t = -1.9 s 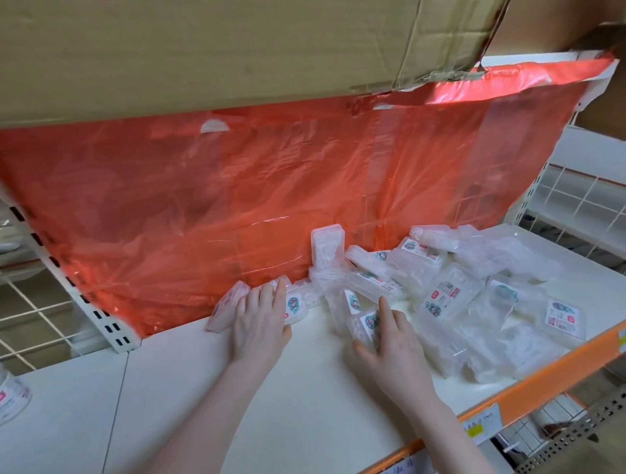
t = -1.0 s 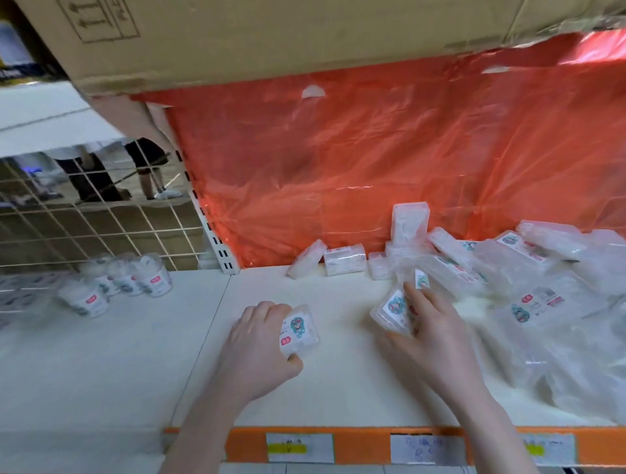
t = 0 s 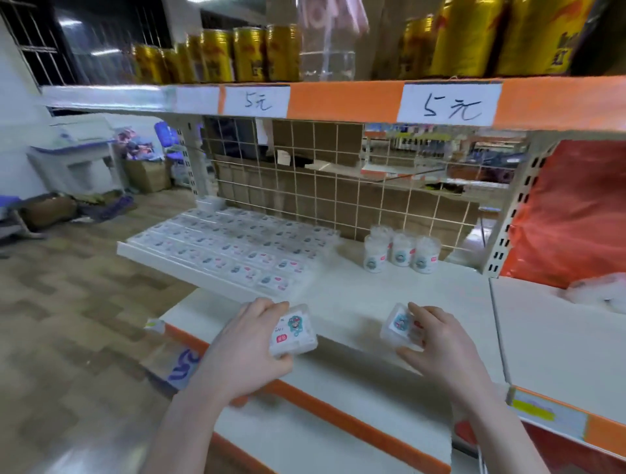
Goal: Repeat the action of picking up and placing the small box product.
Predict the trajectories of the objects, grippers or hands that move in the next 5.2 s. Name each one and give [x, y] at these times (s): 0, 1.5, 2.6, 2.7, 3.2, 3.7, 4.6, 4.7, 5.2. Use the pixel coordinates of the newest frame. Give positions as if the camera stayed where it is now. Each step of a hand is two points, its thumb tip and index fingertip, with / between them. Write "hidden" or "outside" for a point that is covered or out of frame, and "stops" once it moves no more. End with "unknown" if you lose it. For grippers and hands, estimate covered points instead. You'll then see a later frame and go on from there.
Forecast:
small clear floss pick box: [291, 331] [154, 227] [147, 219] [148, 219] [160, 221] [188, 223] [186, 230] [186, 229] [196, 232]
small clear floss pick box: [404, 327] [222, 211] [225, 205] stops
left hand: [294, 348]/[295, 293] [152, 232]/[161, 206] [145, 223]/[154, 201] [146, 223]/[155, 202] [158, 223]/[164, 205] [189, 225]/[181, 222] [170, 227]/[201, 218] [171, 223]/[206, 217] [187, 233]/[213, 225]
right hand: [398, 347]/[406, 301] [215, 218]/[225, 198] [219, 213]/[227, 195] [219, 213]/[226, 195] [224, 204]/[233, 191] [255, 216]/[265, 204] [260, 221]/[267, 209] [261, 221]/[267, 209] [265, 224]/[272, 213]

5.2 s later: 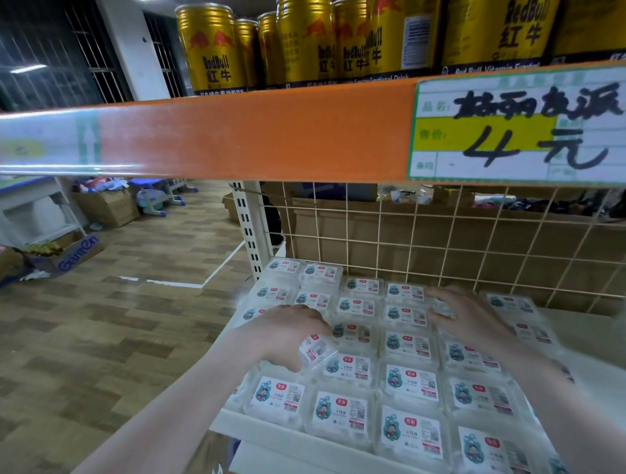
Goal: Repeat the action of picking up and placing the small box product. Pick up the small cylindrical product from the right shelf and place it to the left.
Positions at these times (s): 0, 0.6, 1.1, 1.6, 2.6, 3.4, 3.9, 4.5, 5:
small clear floss pick box: [314, 349] [361, 283] [369, 278] [367, 278] [367, 281] [367, 281] [367, 281] hidden hidden
left hand: [302, 356]/[336, 326] [367, 299]/[355, 275] [374, 287]/[368, 264] [370, 291]/[372, 266] [372, 297]/[369, 265] [521, 439]/[482, 377] outside unknown
right hand: [425, 310]/[421, 285] [445, 312]/[443, 289] [469, 313]/[465, 296] [475, 316]/[469, 301] [517, 330]/[512, 315] outside outside unknown

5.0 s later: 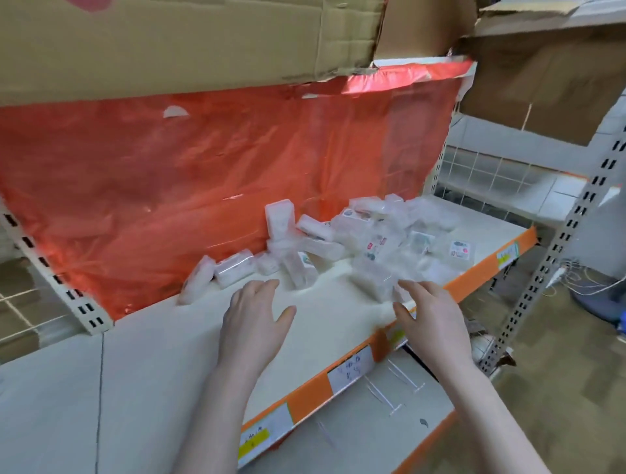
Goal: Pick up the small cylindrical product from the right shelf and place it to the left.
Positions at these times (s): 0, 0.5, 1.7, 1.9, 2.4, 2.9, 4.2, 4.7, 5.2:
small clear floss pick box: [374, 279] [371, 274] [349, 294] [347, 294] [360, 281] [358, 282] [336, 311] [294, 337] [112, 440]
clear cylindrical floss pick jar: [300, 269] [300, 269] [300, 269] [300, 269] [303, 269] [295, 283] [263, 337] [205, 382] outside
left hand: [289, 299]/[274, 273] [301, 280]/[282, 262] [282, 300]/[260, 287] [281, 293]/[260, 281] [309, 252]/[288, 256] [302, 277]/[290, 252] [268, 331]/[252, 304] [203, 389]/[189, 340] outside
right hand: [399, 302]/[400, 282] [381, 308]/[381, 274] [367, 312]/[363, 297] [356, 302]/[347, 280] [380, 311]/[366, 271] [377, 309]/[365, 271] [371, 344]/[345, 305] [321, 356]/[293, 319] [113, 471]/[97, 400]

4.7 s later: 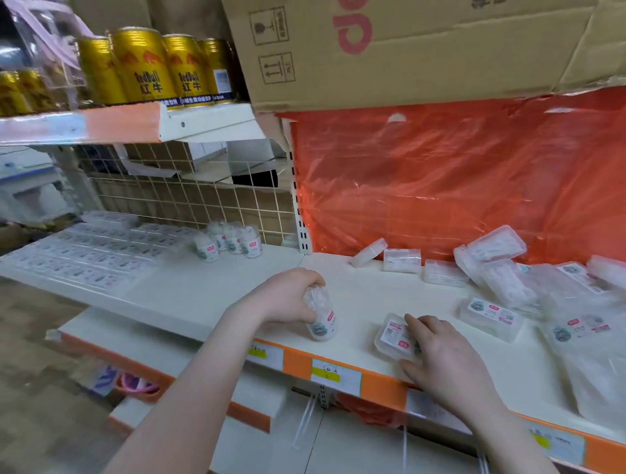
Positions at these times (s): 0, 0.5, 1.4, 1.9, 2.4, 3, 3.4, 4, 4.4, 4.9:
small clear floss pick box: [399, 338] [239, 302] [215, 259] [206, 254] [207, 254] [177, 257] [138, 256] [98, 235] [79, 229] [80, 230]
clear cylindrical floss pick jar: [319, 313] [194, 285] [210, 241] [219, 244] stops
left hand: [312, 312]/[325, 280] [186, 283]/[208, 254] [201, 235]/[223, 222] [211, 239]/[231, 227] [217, 243]/[234, 227] [166, 233]/[173, 228] [125, 250]/[127, 243] [81, 247]/[83, 240] [71, 246]/[75, 238] [81, 246]/[87, 240]
right hand: [409, 370]/[407, 323] [261, 318]/[274, 280] [234, 273]/[248, 246] [227, 270]/[242, 247] [227, 271]/[242, 247] [203, 276]/[223, 250] [162, 274]/[184, 248] [121, 249]/[138, 226] [100, 239]/[122, 224] [111, 231]/[123, 226]

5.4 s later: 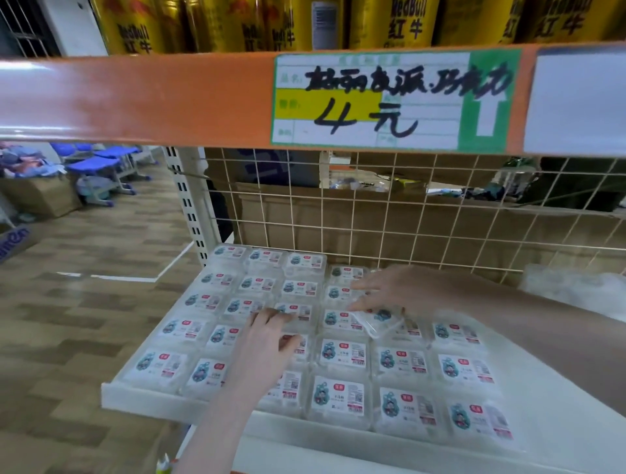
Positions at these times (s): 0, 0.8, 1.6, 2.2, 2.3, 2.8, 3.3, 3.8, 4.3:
small clear floss pick box: [379, 317] [367, 272] [350, 267] [347, 266] [346, 265] [346, 266] [348, 268] [348, 268] hidden
left hand: [297, 330]/[294, 311] [294, 338]/[291, 323] [292, 333]/[293, 314] [292, 336]/[291, 319] [292, 336]/[291, 319] [293, 335]/[291, 318] [309, 327]/[304, 312] [483, 368]/[463, 336] outside
right hand: [403, 293]/[343, 299] [362, 288]/[360, 258] [355, 279]/[361, 272] [348, 273]/[349, 258] [348, 273]/[348, 254] [348, 274]/[347, 253] [419, 306]/[422, 295] outside outside

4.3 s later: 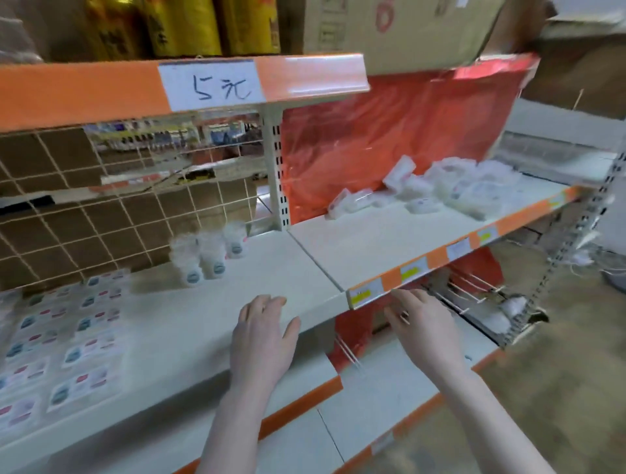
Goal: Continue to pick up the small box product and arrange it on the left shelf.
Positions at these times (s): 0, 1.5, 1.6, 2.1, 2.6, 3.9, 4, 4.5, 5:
small clear floss pick box: [339, 203] [339, 203] [339, 203] [339, 203] [339, 203] [347, 220] [347, 221] [344, 223] [340, 229]
clear cylindrical floss pick jar: [359, 200] [359, 200] [359, 200] [362, 204] [378, 208] [389, 210] [392, 213] [397, 212] [400, 203]
left hand: [295, 307]/[283, 286] [352, 219]/[337, 214] [349, 219]/[334, 213] [341, 218]/[326, 212] [339, 212]/[325, 207] [355, 222]/[344, 204] [354, 223]/[343, 205] [353, 224]/[340, 208] [350, 230]/[333, 213]
right hand: [389, 311]/[393, 300] [386, 199]/[379, 189] [379, 201]/[372, 188] [373, 208]/[364, 196] [390, 215]/[378, 195] [398, 214]/[390, 196] [402, 212]/[391, 197] [407, 213]/[394, 198] [405, 205]/[388, 196]

